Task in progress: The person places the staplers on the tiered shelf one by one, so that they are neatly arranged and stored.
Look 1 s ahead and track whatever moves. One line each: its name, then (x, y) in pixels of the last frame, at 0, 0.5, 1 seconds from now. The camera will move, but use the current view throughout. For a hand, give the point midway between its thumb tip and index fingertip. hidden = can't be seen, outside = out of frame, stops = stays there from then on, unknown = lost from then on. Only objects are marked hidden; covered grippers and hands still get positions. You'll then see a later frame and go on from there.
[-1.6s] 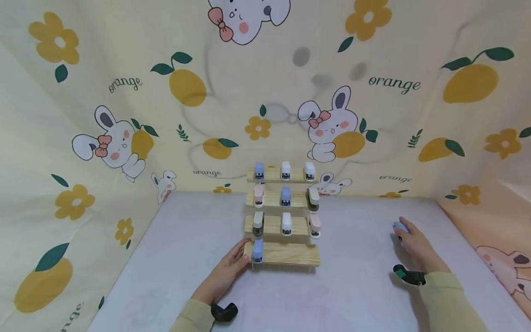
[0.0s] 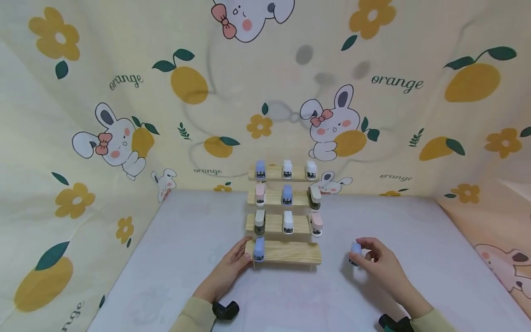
small blue stapler: (355, 253) (331, 256) (303, 258)
right hand: (358, 246) (332, 255) (308, 257)

